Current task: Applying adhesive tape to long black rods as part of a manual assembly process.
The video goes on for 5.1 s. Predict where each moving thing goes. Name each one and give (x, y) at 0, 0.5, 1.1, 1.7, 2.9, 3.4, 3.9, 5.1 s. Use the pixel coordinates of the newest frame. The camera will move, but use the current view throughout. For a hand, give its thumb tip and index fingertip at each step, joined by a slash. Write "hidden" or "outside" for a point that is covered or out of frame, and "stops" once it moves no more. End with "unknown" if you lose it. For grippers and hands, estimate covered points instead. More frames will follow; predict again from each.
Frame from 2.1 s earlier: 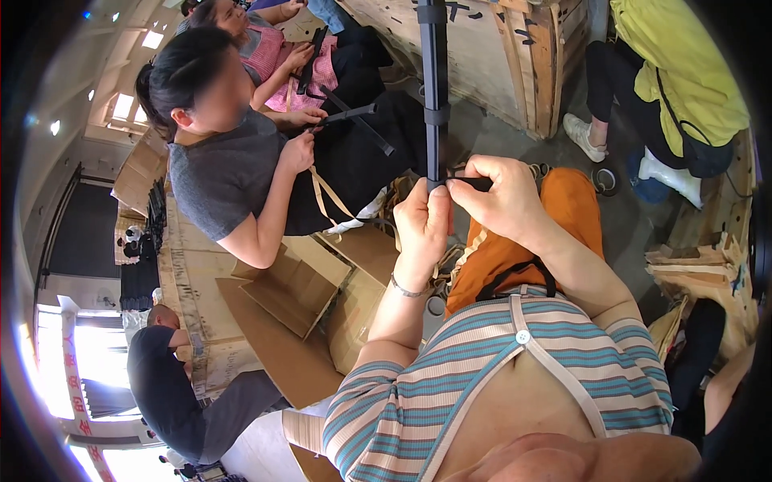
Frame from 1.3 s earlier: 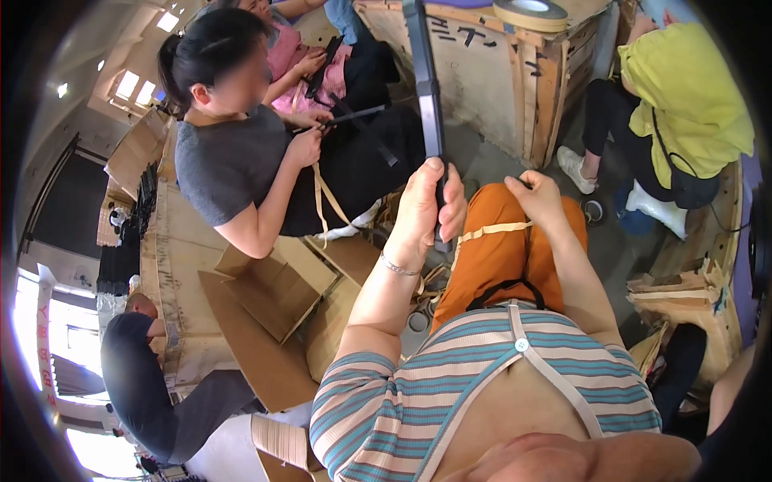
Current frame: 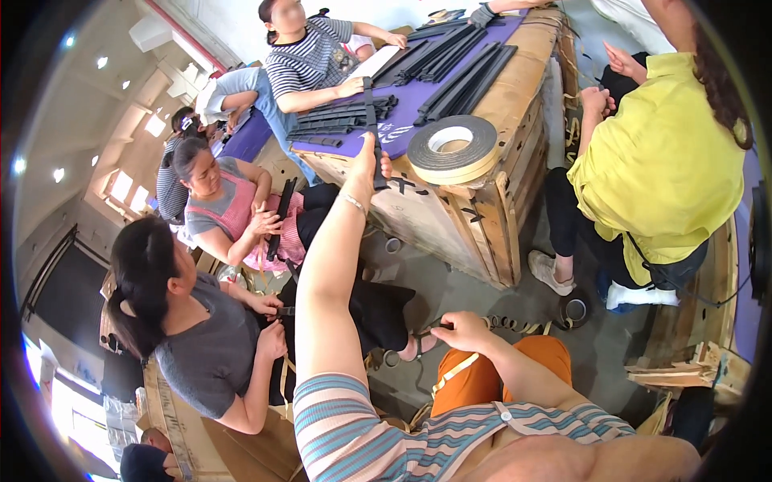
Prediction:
long black rod with tape bands: (373, 128) (404, 94) (385, 122) (354, 171) stops
long black rod: hidden hidden (447, 83) (386, 232) (376, 388) (387, 394) (389, 392) (388, 380)
black adhesive tape strip with tan backing: (437, 328) (433, 335) (435, 332) (471, 349) (391, 396) (392, 389) (397, 388) (414, 380)
left hand: (368, 130)/(382, 154) (405, 107)/(388, 112) (402, 122)/(398, 130) (413, 362)/(422, 342) (365, 409)/(397, 414) (377, 412)/(403, 419) (378, 412)/(403, 416) (381, 410)/(407, 410)
right hand: (433, 331)/(443, 328) (426, 341)/(438, 336) (431, 335)/(439, 332) (455, 325)/(464, 325) (383, 385)/(401, 389) (385, 381)/(404, 387) (389, 380)/(408, 385) (383, 364)/(401, 362)

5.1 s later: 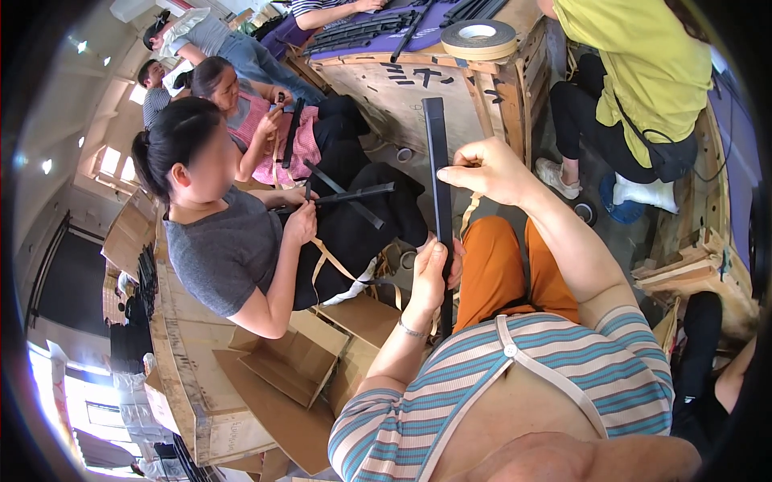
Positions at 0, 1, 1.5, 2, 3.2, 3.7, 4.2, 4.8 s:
long black rod: (443, 211) (443, 217) (429, 222) (439, 220) (441, 221) (440, 219) (438, 221) (429, 221)
left hand: (439, 242)/(460, 250) (443, 233)/(447, 231) (429, 235)/(435, 236) (438, 237)/(444, 241) (440, 239)/(447, 242) (440, 238)/(443, 239) (448, 239)/(435, 245) (435, 239)/(417, 235)
right hand: (446, 175)/(459, 182) (456, 170)/(469, 176) (458, 176)/(465, 181) (447, 176)/(452, 178) (447, 176)/(452, 176) (443, 172)/(452, 177) (458, 187)/(464, 192) (462, 186)/(473, 192)

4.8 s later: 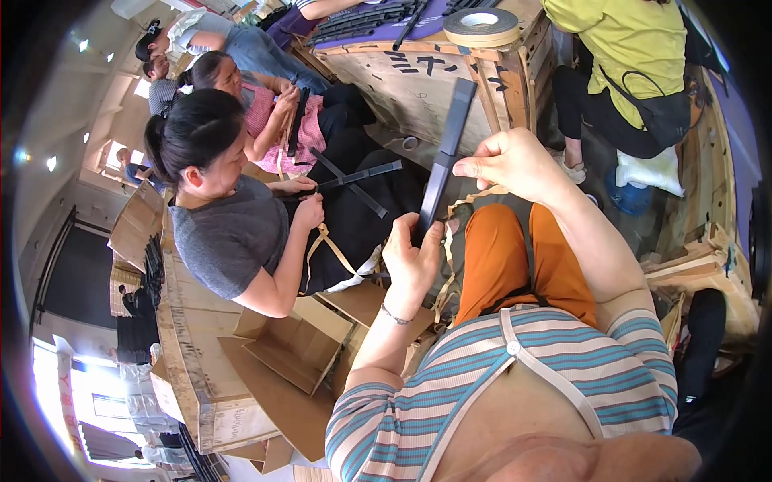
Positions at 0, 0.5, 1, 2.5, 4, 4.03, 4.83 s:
long black rod: (429, 205) (424, 198) (431, 195) (435, 204) (454, 200) (452, 199) (409, 189)
black adhesive tape strip with tan backing: (480, 183) (479, 159) (478, 154) (472, 165) (472, 165) (470, 158) (463, 211)
left hand: (436, 223)/(418, 219) (424, 217)/(430, 218) (425, 215)/(443, 217) (434, 219)/(449, 224) (438, 214)/(468, 232) (438, 213)/(469, 231) (452, 204)/(444, 206)
right hand: (462, 170)/(473, 176) (470, 157)/(495, 168) (472, 152)/(506, 162) (455, 169)/(455, 162) (453, 156)/(442, 119) (457, 154)/(442, 121) (500, 120)/(487, 123)

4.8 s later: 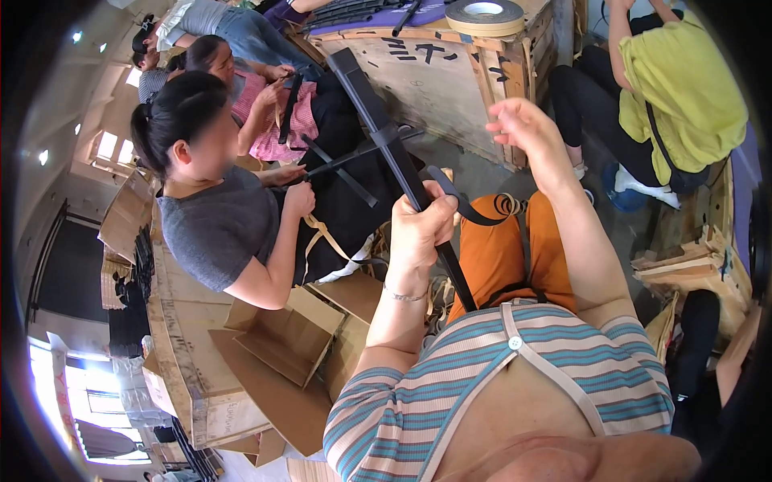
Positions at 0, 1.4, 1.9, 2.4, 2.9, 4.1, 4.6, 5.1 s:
long black rod: (408, 181) (454, 180) (454, 176) (454, 175) hidden (448, 178) (443, 184) (443, 176)
black adhesive tape strip with tan backing: (464, 205) (476, 180) (483, 184) (481, 183) (478, 188) (472, 177) stops
left hand: (453, 197)/(444, 199) (449, 208)/(478, 209) stops
right hand: (505, 112)/(490, 114) (472, 172)/(474, 168) (462, 167)/(470, 170) (459, 169)/(470, 172) (457, 172)/(468, 174) (452, 167)/(463, 167) (454, 183)/(457, 182) (464, 180)/(473, 180)

